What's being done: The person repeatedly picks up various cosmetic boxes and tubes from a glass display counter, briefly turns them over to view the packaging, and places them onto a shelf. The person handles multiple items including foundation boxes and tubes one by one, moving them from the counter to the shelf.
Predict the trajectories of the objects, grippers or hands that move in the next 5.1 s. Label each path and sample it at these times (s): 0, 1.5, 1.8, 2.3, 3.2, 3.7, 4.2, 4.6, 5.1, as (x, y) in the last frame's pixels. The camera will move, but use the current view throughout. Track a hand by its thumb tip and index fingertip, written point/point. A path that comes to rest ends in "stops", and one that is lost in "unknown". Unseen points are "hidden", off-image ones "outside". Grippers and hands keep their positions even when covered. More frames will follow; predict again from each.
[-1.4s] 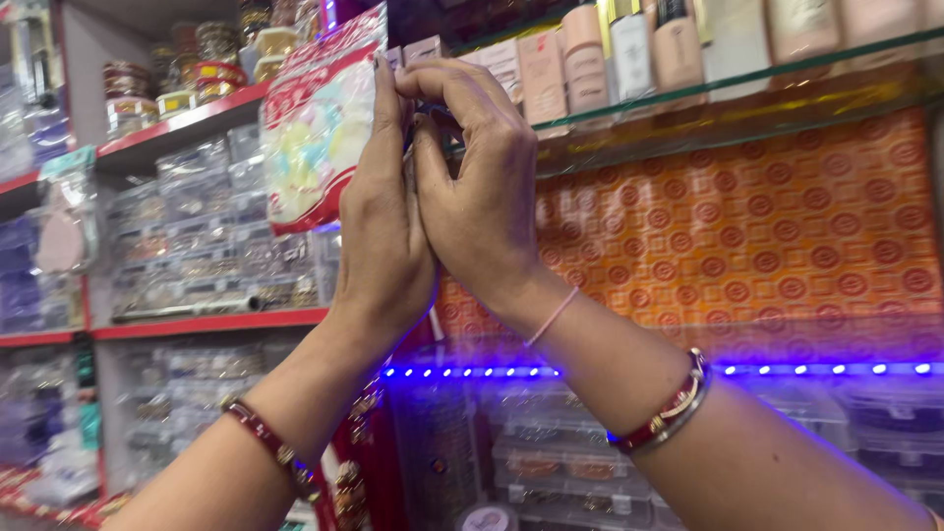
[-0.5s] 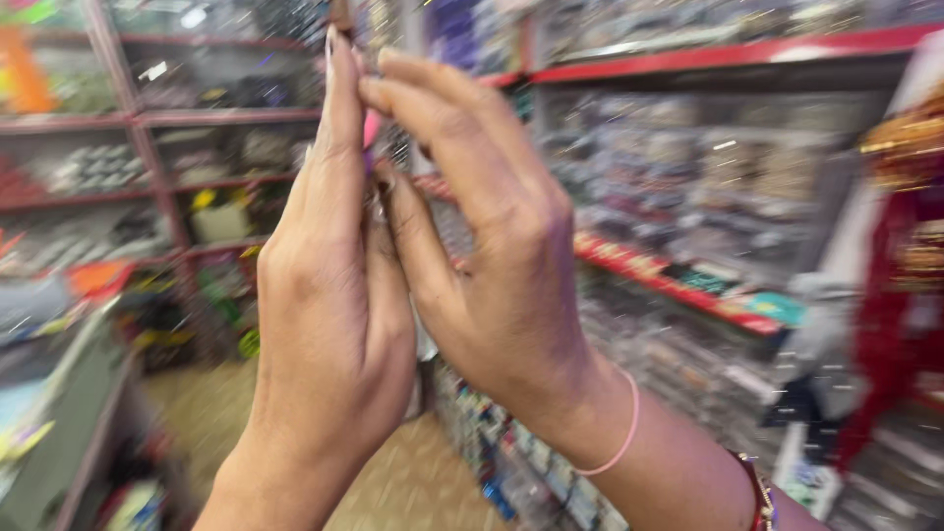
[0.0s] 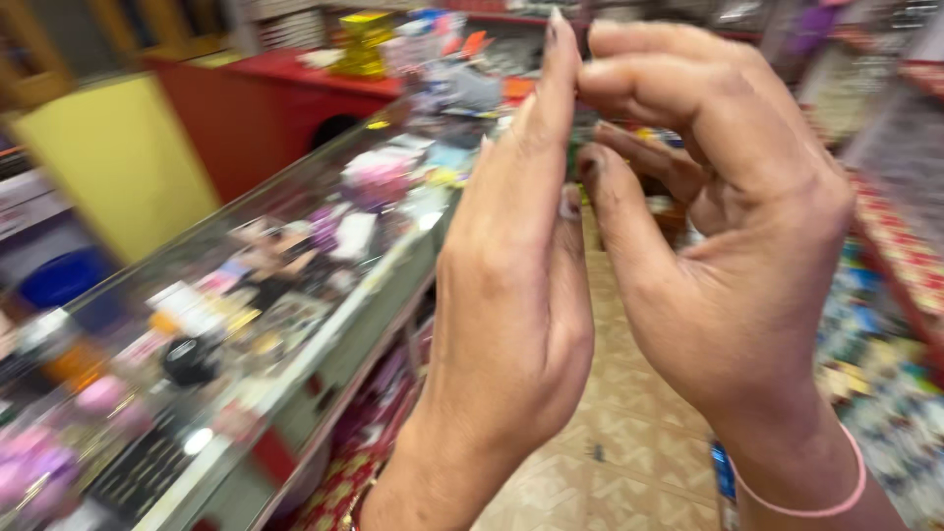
peach and black FIT foundation tube: hidden outside outside outside outside outside outside (115, 203) (493, 192)
left hand: (556, 205)/(543, 52) outside outside outside outside outside outside (128, 237)/(99, 197) (493, 231)/(481, 172)
right hand: (600, 148)/(597, 83) outside outside outside outside outside outside (134, 260)/(151, 205) (489, 253)/(525, 197)

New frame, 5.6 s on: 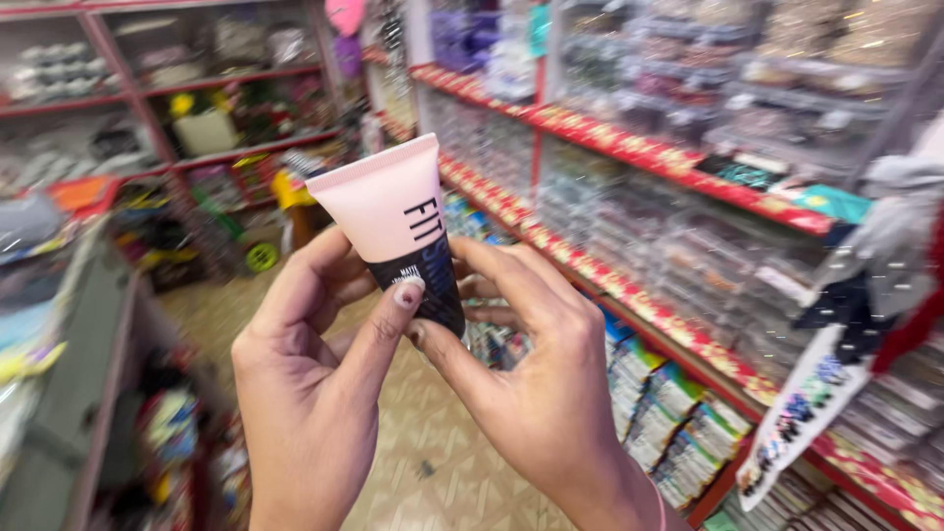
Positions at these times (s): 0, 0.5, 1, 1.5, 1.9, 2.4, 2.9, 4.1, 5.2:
peach and black FIT foundation tube: (398, 239) (665, 61) outside hidden hidden hidden hidden hidden hidden
left hand: (412, 290)/(377, 219) (647, 121)/(639, 45) outside unknown
right hand: (421, 324)/(447, 235) (626, 192)/(713, 86) outside unknown

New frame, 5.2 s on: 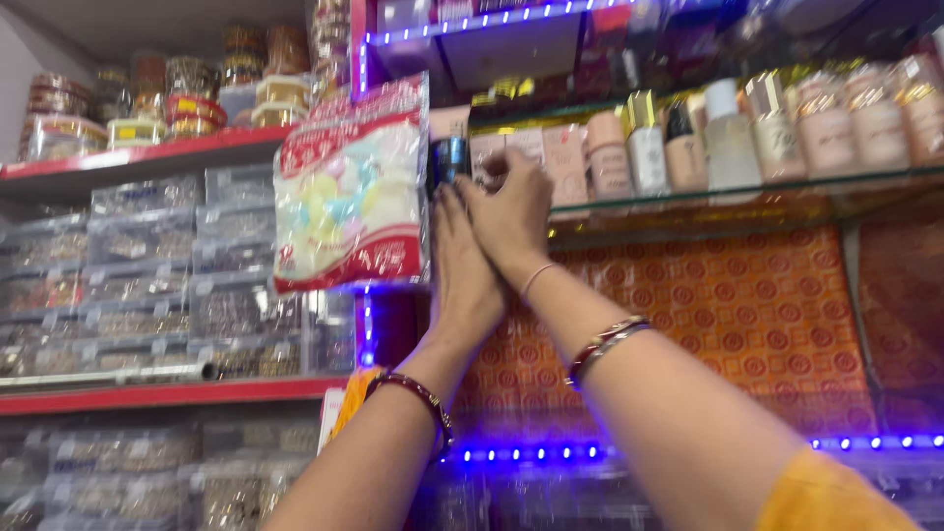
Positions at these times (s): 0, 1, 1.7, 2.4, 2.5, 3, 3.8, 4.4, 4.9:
left hand: (507, 234)/(442, 183) outside unknown
right hand: (460, 178)/(484, 172) outside unknown

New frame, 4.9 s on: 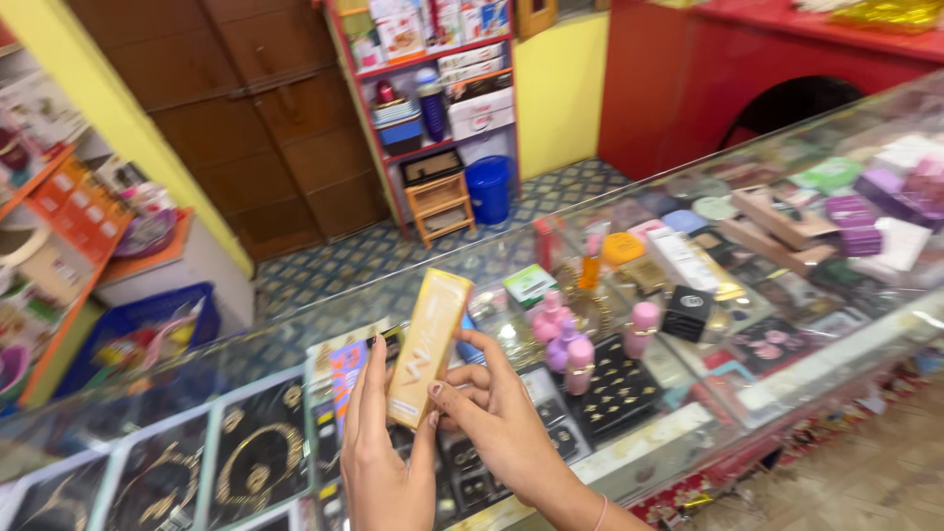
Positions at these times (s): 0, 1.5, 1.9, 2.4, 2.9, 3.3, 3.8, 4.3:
tall gold cosmetic box: (428, 348) outside hidden hidden hidden hidden hidden hidden
left hand: (429, 413)/(376, 341) outside unknown

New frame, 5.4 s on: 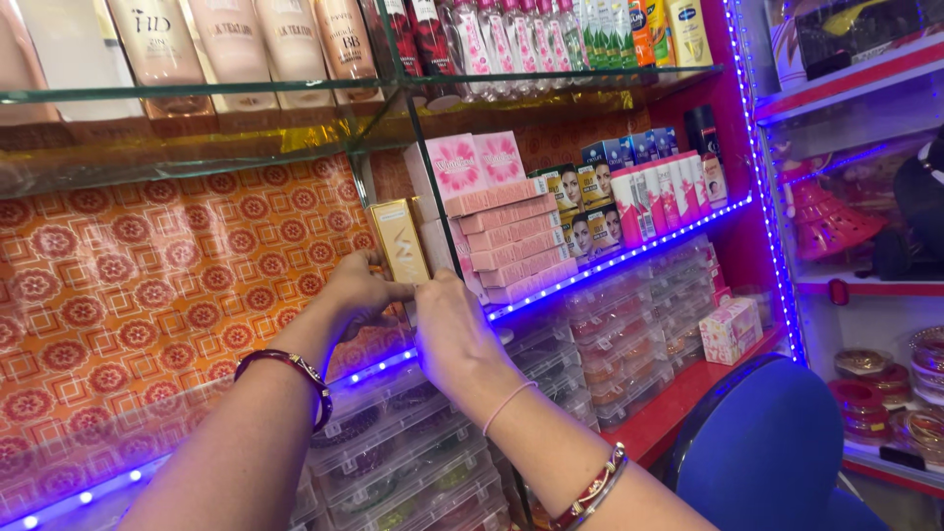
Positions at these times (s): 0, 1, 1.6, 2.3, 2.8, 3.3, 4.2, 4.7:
tall gold cosmetic box: (401, 254) (382, 255) hidden hidden hidden hidden hidden hidden
left hand: (417, 289)/(397, 266) (311, 308)/(285, 264) unknown
right hand: (439, 317)/(429, 308) (341, 326)/(322, 298) unknown

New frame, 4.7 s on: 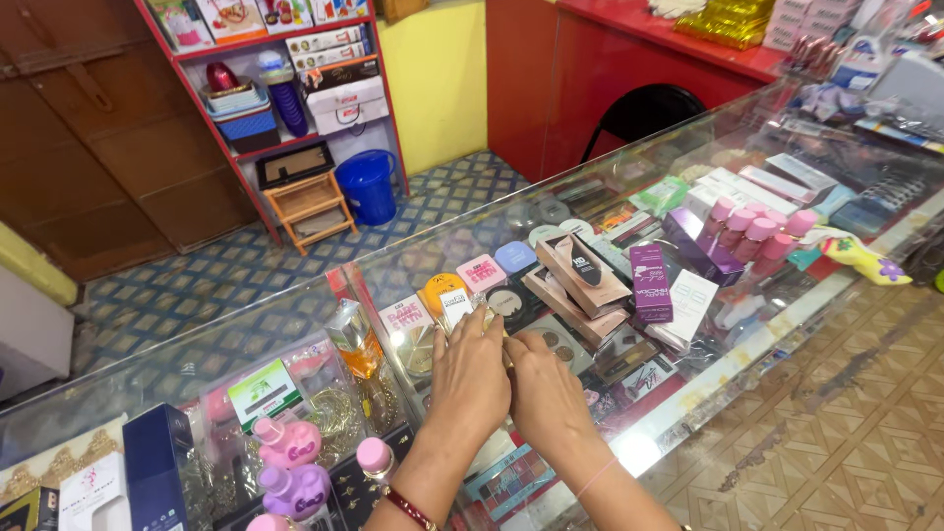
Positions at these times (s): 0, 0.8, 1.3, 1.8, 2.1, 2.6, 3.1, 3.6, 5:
gold MARS foundation tube: (501, 339) (505, 337) (577, 324) (685, 416) outside hidden hidden hidden hidden
left hand: (493, 360)/(494, 321) (479, 362)/(487, 312) (560, 362)/(563, 316) (691, 486)/(693, 423) outside unknown
right hand: (515, 374)/(507, 345) (520, 351)/(518, 328) (586, 330)/(601, 280) (691, 466)/(735, 431) outside unknown

